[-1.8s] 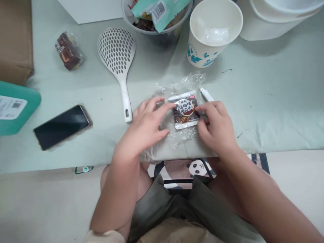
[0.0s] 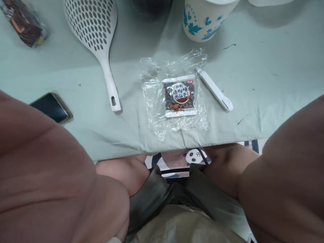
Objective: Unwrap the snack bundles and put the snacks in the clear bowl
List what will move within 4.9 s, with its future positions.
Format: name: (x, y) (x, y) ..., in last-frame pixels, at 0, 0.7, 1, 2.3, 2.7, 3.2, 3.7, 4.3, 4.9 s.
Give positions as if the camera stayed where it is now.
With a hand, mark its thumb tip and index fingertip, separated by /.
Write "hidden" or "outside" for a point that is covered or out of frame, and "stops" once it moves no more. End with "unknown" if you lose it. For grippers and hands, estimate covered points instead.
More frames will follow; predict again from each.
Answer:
dark melon seed packet: (180, 97) (180, 97) (180, 97) (219, 77) outside outside stops
clear plastic wrap sheet: (174, 97) (174, 97) (174, 97) (174, 97) (174, 97) (167, 100) (162, 103) (163, 112) (174, 113)

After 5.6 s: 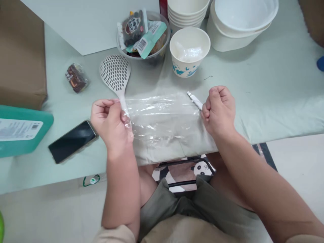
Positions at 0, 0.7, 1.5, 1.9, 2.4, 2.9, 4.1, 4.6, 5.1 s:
clear plastic wrap sheet: (163, 122) (156, 125) (164, 92) (161, 97) (158, 95) (164, 119) (154, 152) (153, 127) (160, 133)
left hand: (122, 104)/(110, 107) (115, 105)/(104, 109) (157, 111)/(157, 109) (122, 102)/(130, 111) (129, 104)/(137, 116) unknown
right hand: (209, 84)/(208, 96) (179, 117)/(185, 102) (182, 103)/(190, 87) (186, 110)/(194, 90) (188, 103)/(194, 89) (189, 121)/(181, 107) (183, 125)/(182, 118) (183, 114)/(175, 103) (185, 110)/(189, 110)

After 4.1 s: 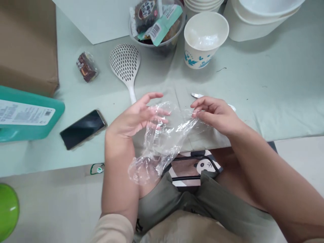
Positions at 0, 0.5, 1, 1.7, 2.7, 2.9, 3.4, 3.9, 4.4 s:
clear plastic wrap sheet: (163, 140) (163, 116) (171, 122) (193, 108) (179, 103) (179, 102) (188, 101) (184, 103) (186, 132)
left hand: (158, 107)/(162, 98) (149, 90)/(142, 83) (151, 92)/(145, 86) (163, 112)/(163, 93) (145, 86)/(144, 87) (144, 85)/(142, 88) (164, 93)/(163, 101) (154, 101)/(156, 96) (147, 108)/(159, 119)
right hand: (193, 116)/(192, 108) (196, 103)/(186, 93) (198, 99)/(202, 100) (221, 79)/(223, 88) (214, 79)/(206, 95) (218, 79)/(210, 93) (220, 82)/(213, 94) (213, 103)/(212, 94) (226, 127)/(211, 128)

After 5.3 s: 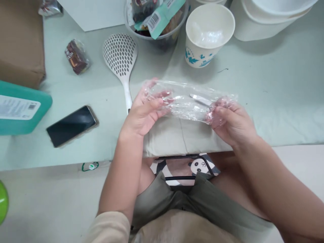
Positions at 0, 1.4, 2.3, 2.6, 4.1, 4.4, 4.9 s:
clear plastic wrap sheet: (187, 103) (189, 115) (170, 126) (178, 131) (173, 129) (192, 127) (206, 118)
left hand: (168, 98)/(159, 84) (153, 101)/(153, 108) (162, 110)/(154, 96) (173, 120)/(171, 102) (157, 104)/(151, 81) (187, 138)/(199, 118) (197, 131)/(200, 109)
right hand: (211, 108)/(218, 107) (226, 112)/(224, 118) (201, 133)/(185, 116) (182, 143)/(170, 136) (184, 167)/(172, 169) (204, 150)/(186, 151) (229, 105)/(195, 100)

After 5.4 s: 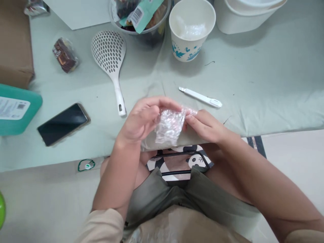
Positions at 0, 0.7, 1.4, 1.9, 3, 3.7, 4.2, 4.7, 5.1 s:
clear plastic wrap sheet: (172, 125) (183, 107) (186, 112) (192, 114) (179, 112) (183, 110) (177, 103) (191, 18) (191, 18)
left hand: (168, 109)/(180, 113) (181, 113)/(185, 84) (183, 120)/(190, 97) (185, 120)/(197, 106) (185, 114)/(181, 114) (187, 115)/(187, 113) (175, 103)/(175, 100) (160, 82)/(158, 81) (117, 61)/(122, 76)
right hand: (184, 114)/(184, 132) (186, 120)/(182, 136) (190, 127)/(179, 121) (187, 128)/(187, 132) (184, 116)/(183, 105) (182, 110)/(186, 110) (179, 100)/(184, 102) (202, 36)/(210, 25) (157, 47)/(167, 75)

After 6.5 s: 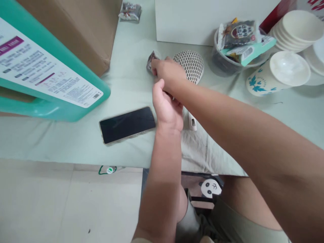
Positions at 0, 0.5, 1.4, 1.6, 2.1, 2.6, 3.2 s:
plastic-wrapped brown snack bundle: (153, 63) (240, 101) (232, 108) (234, 109) (238, 112) (238, 111) (222, 98)
white utility knife: (273, 134) (273, 134) (251, 122) (264, 119) (249, 128) (243, 131) (232, 136)
left hand: (159, 79)/(176, 76) (255, 106)/(242, 101) (257, 95)/(254, 98) (260, 95)/(255, 97) (260, 96)/(258, 94) (260, 96)/(258, 92) (232, 82)/(238, 77)
right hand: (157, 80)/(155, 75) (232, 118)/(252, 108) (265, 128)/(265, 122) (275, 125)/(271, 125) (268, 128)/(260, 127) (261, 129)/(253, 129) (245, 136)/(240, 135)

